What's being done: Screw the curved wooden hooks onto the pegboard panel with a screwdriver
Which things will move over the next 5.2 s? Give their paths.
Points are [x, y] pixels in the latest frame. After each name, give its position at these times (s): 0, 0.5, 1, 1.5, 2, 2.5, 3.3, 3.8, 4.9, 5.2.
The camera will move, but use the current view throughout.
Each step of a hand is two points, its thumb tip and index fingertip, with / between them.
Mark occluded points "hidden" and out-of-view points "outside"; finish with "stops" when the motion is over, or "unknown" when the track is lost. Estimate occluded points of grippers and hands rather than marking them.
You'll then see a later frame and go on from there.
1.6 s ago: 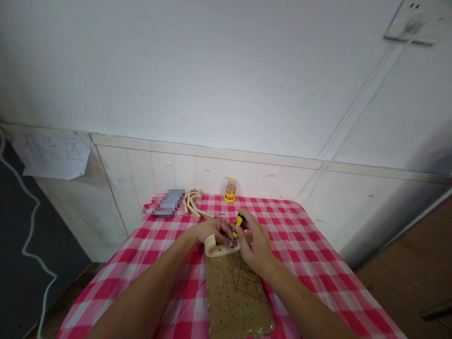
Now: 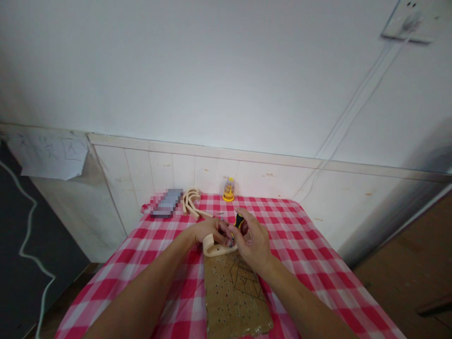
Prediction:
yellow and black screwdriver: [239, 222] [237, 224] [236, 224] [237, 223] [238, 224] [237, 224] [235, 224] [237, 223] [256, 208] [247, 209]
curved wooden hook: [220, 250] [221, 251] [221, 251] [220, 250] [220, 251] [222, 251] [221, 250] [221, 251] [230, 248] [229, 249]
right hand: [233, 224]/[234, 210] [235, 229]/[232, 212] [235, 227]/[231, 210] [234, 226]/[232, 210] [234, 227]/[232, 210] [232, 225]/[231, 209] [235, 227]/[230, 209] [234, 226]/[231, 210] [253, 202]/[257, 198] [244, 200]/[244, 196]

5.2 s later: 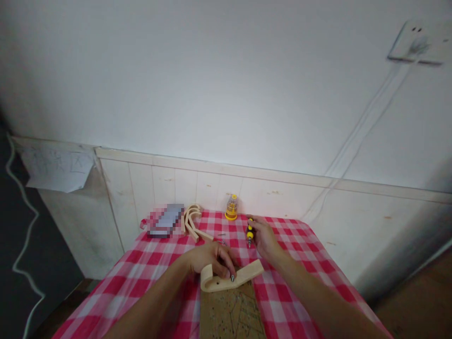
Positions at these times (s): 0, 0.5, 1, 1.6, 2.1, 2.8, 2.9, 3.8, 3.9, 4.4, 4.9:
yellow and black screwdriver: [250, 232] [252, 242] stops
left hand: [233, 281]/[237, 279] [236, 258]/[235, 269] [213, 219]/[208, 229] [215, 248]/[216, 248] [215, 245]/[214, 251] [221, 260]/[215, 265] [221, 261]/[215, 265] [216, 260]/[211, 271] stops
right hand: [248, 221]/[248, 217] [248, 229]/[247, 224] [248, 227]/[247, 223] [247, 228]/[246, 224] [247, 229]/[246, 224] stops

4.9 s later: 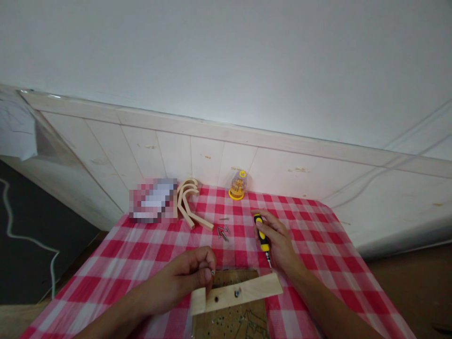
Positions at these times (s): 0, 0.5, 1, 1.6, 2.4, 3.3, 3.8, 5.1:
yellow and black screwdriver: [262, 235] [262, 237] [263, 236] [263, 238] [262, 237] [271, 239] [244, 260] outside
small metal screw: [213, 273] [213, 271] [213, 268] [214, 269] [212, 263] hidden hidden hidden
left hand: [217, 271]/[208, 277] [217, 269]/[210, 275] [218, 267]/[209, 274] [216, 266]/[210, 275] [213, 262]/[208, 267] [231, 265]/[223, 264] [228, 294]/[226, 296] unknown
right hand: [255, 222]/[252, 213] [256, 222]/[253, 213] [255, 222]/[253, 213] [255, 222]/[252, 213] [254, 223]/[251, 213] [270, 225]/[263, 205] [239, 246]/[239, 221] outside

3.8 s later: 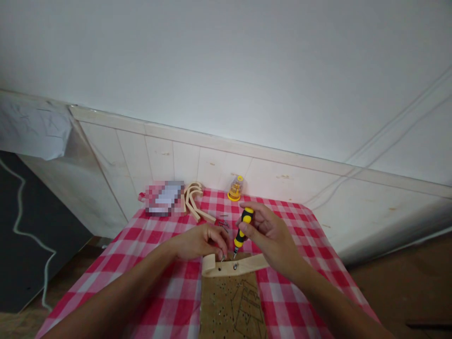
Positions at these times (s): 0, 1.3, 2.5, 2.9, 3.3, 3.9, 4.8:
yellow and black screwdriver: [243, 230] [266, 314] [239, 239] [231, 247] [229, 249] [233, 246] [228, 253]
right hand: [240, 221]/[240, 206] [234, 322]/[224, 334] [228, 260]/[228, 256] [222, 266]/[223, 263] [220, 268]/[221, 265] [225, 264]/[224, 263] [222, 270]/[221, 270]

